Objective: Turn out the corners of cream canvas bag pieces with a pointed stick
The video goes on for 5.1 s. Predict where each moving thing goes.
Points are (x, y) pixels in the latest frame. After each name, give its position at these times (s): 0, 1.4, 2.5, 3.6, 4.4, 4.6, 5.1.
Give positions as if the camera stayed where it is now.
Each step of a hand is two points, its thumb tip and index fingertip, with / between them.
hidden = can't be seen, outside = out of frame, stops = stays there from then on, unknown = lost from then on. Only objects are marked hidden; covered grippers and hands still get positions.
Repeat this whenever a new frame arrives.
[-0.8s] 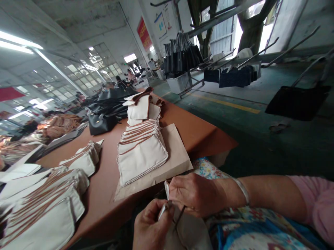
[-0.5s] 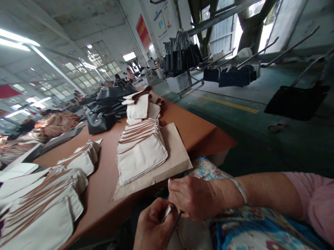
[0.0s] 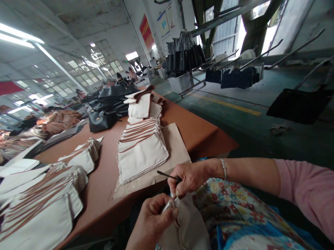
thin dark pointed stick: (170, 176) (167, 168) (180, 171) (185, 149) (177, 152) (172, 164) (173, 186)
cream canvas bag piece with brown trim: (184, 225) (176, 217) (180, 219) (188, 206) (166, 205) (174, 211) (177, 217)
left hand: (180, 210)/(174, 217) (168, 190)/(168, 198) (170, 193)/(170, 202) (159, 196)/(152, 208) (145, 211)/(149, 206) unknown
right hand: (178, 199)/(176, 198) (170, 191)/(168, 189) (172, 186)/(169, 186) (181, 169)/(184, 171) (175, 169)/(176, 168) (170, 183)/(161, 178) (171, 192)/(170, 194)

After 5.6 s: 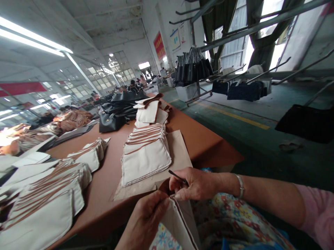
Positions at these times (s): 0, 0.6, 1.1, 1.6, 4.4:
thin dark pointed stick: (178, 178) (179, 175) (178, 179) (186, 200) (174, 147)
cream canvas bag piece with brown trim: (179, 224) (181, 223) (181, 223) (178, 224) (144, 163)
left hand: (172, 200)/(171, 213) (177, 204)/(174, 209) (176, 200)/(177, 210) (171, 196)/(173, 207) (151, 155)/(147, 152)
right hand: (178, 201)/(175, 193) (177, 196)/(179, 196) (176, 209)/(177, 198) (184, 202)/(182, 208) (176, 149)/(175, 150)

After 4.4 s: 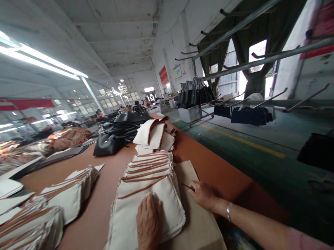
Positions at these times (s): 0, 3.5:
thin dark pointed stick: (189, 187) outside
cream canvas bag piece with brown trim: (146, 215) (163, 242)
left hand: (158, 202)/(152, 194) outside
right hand: (192, 192)/(191, 193) outside

